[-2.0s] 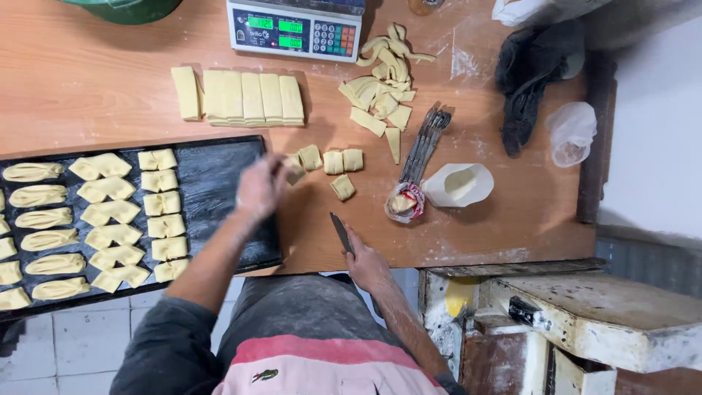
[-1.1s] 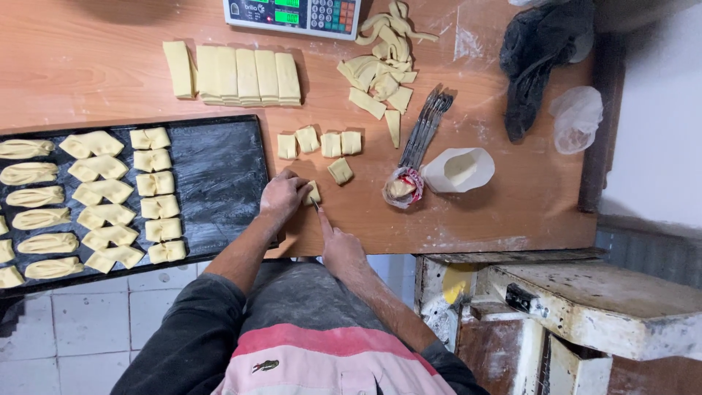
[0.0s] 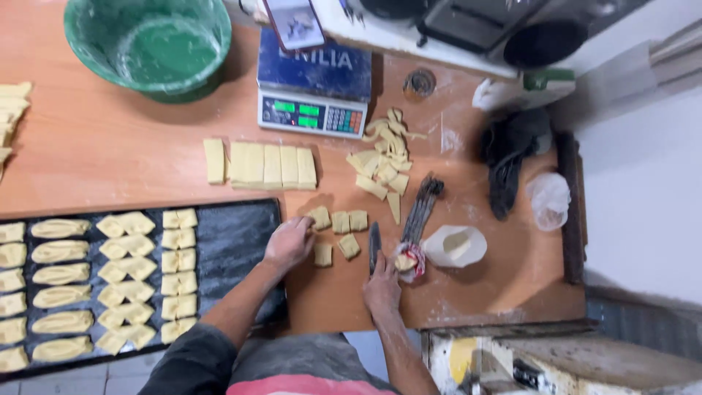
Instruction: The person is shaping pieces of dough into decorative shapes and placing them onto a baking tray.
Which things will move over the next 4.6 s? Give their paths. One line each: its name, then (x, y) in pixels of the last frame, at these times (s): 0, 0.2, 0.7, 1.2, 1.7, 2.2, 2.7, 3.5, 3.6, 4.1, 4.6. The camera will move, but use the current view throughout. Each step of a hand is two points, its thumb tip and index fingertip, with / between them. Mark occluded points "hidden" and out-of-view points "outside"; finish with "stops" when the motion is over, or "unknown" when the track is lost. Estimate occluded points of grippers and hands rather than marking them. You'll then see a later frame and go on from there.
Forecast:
slit dough piece: (324, 255) (324, 255) (324, 255) (324, 255) (310, 256) (283, 292) (250, 292) (257, 309) (257, 310) (233, 281) (233, 211)
left hand: (313, 238)/(311, 224) (284, 226)/(278, 222) (268, 235)/(261, 232) (271, 263)/(266, 261) (265, 314)/(261, 309) (262, 306)/(268, 281) (242, 302)/(238, 277) (236, 348)/(261, 330) (237, 320)/(243, 302) (204, 289)/(206, 283) (215, 214)/(207, 212)
right hand: (370, 279)/(380, 253) (354, 199)/(359, 180) (260, 171)/(258, 157) (295, 306)/(297, 299) (315, 266)/(314, 239) (281, 294)/(279, 275) (252, 302)/(264, 284) (257, 298)/(250, 284) (255, 308)/(252, 293) (257, 286)/(266, 275) (258, 209)/(261, 205)

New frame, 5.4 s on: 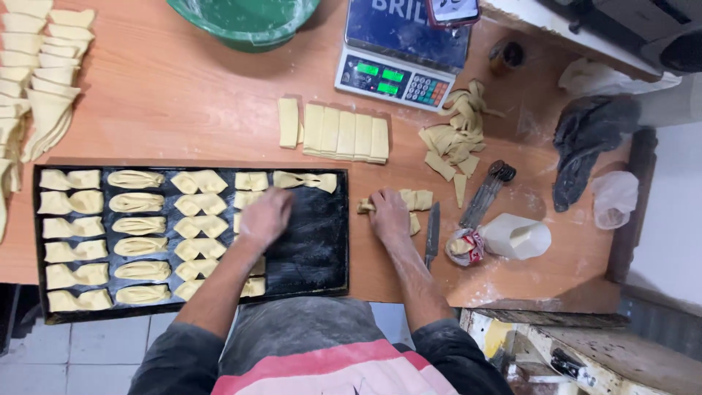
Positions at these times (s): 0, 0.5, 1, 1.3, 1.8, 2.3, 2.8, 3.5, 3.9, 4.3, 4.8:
slit dough piece: (366, 205) (330, 230) (314, 240) (308, 239) (338, 252) (310, 237) (305, 199) stops
slit dough piece: (386, 199) (386, 199) (386, 199) (386, 199) (386, 199) (386, 199) (386, 199) (384, 200) (324, 233) (313, 240) (304, 249)
left hand: (290, 204)/(292, 198) (318, 236)/(317, 225) (314, 253)/(310, 230) (304, 237)/(307, 226) (328, 278)/(341, 266) (282, 242)/(283, 232) (287, 198)/(277, 193) (292, 209)/(291, 199) (323, 239)/(324, 218) (312, 253)/(304, 230) (304, 263)/(305, 238)
right hand: (373, 210)/(372, 203) (335, 234)/(343, 217) (326, 235)/(339, 233) (322, 245)/(324, 240) (326, 245)/(326, 232) (332, 235)/(340, 227) (327, 200)/(332, 190) (387, 205)/(389, 194) (333, 228)/(334, 219) (323, 232)/(333, 223) (308, 255)/(321, 225)

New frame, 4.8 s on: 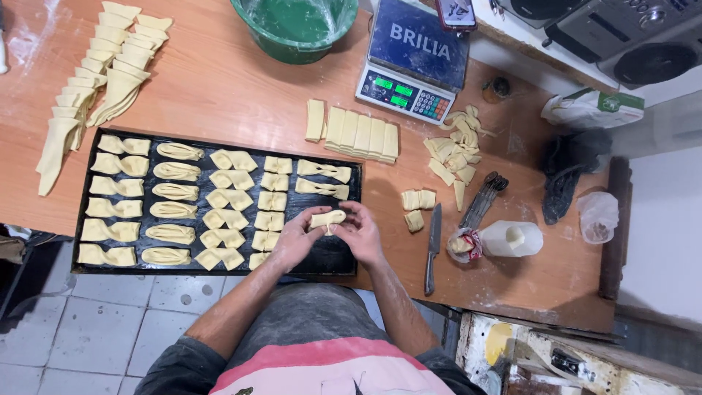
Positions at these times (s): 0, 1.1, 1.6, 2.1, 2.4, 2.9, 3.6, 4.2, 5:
slit dough piece: (328, 219) (324, 233) (318, 211) (321, 214) (323, 210) (321, 204) stops
slit dough piece: (415, 221) (415, 221) (415, 221) (415, 221) (412, 224) (331, 232) (319, 232) (324, 229) (330, 249)
left hand: (327, 231)/(330, 209) (306, 230)/(303, 226) (303, 208)/(293, 196) (295, 211)/(300, 202) (308, 213)/(306, 208) (328, 232)/(327, 222) (314, 244)/(310, 229) (320, 240)/(326, 221) (310, 260)/(313, 253)
right hand: (330, 228)/(342, 204) (345, 236)/(349, 218) (336, 214)/(338, 207) (393, 211)/(397, 206) (404, 231)/(413, 224) (338, 229)/(342, 215) (327, 228)/(338, 224) (328, 237)/(341, 223) (343, 251)/(352, 242)

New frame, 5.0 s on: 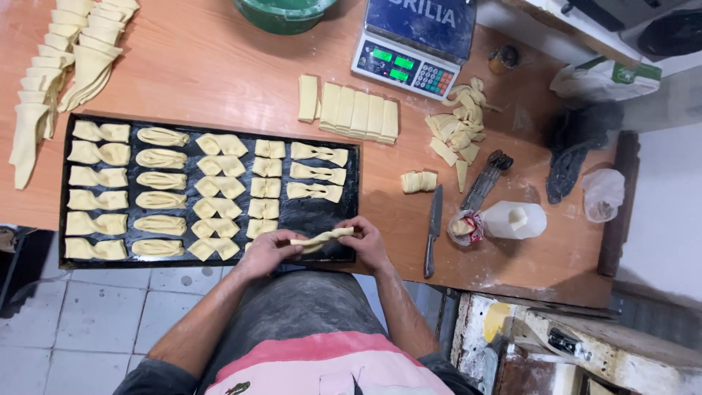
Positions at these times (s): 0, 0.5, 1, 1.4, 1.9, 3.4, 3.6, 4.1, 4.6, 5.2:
slit dough piece: (322, 238) (310, 205) stops
slit dough piece: (411, 182) (411, 182) (411, 182) (404, 181) (320, 223) (305, 242) (319, 255) (306, 241) (312, 230) (318, 225)
left hand: (302, 250)/(306, 242) (292, 207)/(288, 200) (282, 212)/(291, 204) (293, 213)/(295, 204) (318, 228)/(314, 220) (300, 239)/(302, 229) (304, 260)/(310, 252) (282, 235)/(284, 224) (292, 230)/(294, 222) (283, 228)/(290, 226)
right hand: (336, 240)/(345, 229) (329, 209)/(333, 202) (352, 201)/(354, 202) (402, 188)/(411, 177) (334, 220)/(336, 215) (315, 259)/(318, 242) (328, 262)/(340, 251) (333, 247)/(334, 242) (333, 232)/(334, 225) (405, 187)/(405, 178)

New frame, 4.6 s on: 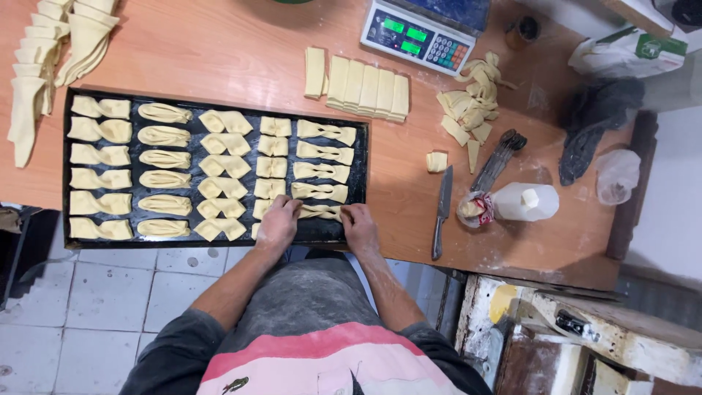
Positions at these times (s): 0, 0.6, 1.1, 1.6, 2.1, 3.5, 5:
slit dough piece: (437, 161) (437, 161) (394, 182) (326, 226) (312, 232) (315, 244) (321, 218)
left hand: (300, 212)/(301, 204) (291, 210)/(298, 208) (327, 209)/(331, 201) (323, 223)/(310, 216) (311, 233)/(314, 220) (296, 235)/(305, 227) (290, 220)/(296, 216)
right hand: (341, 215)/(342, 208) (416, 169)/(416, 160) (393, 187)/(397, 175) (341, 227)/(348, 215) (323, 246)/(326, 233) (330, 251)/(332, 237) (343, 221)/(346, 222)

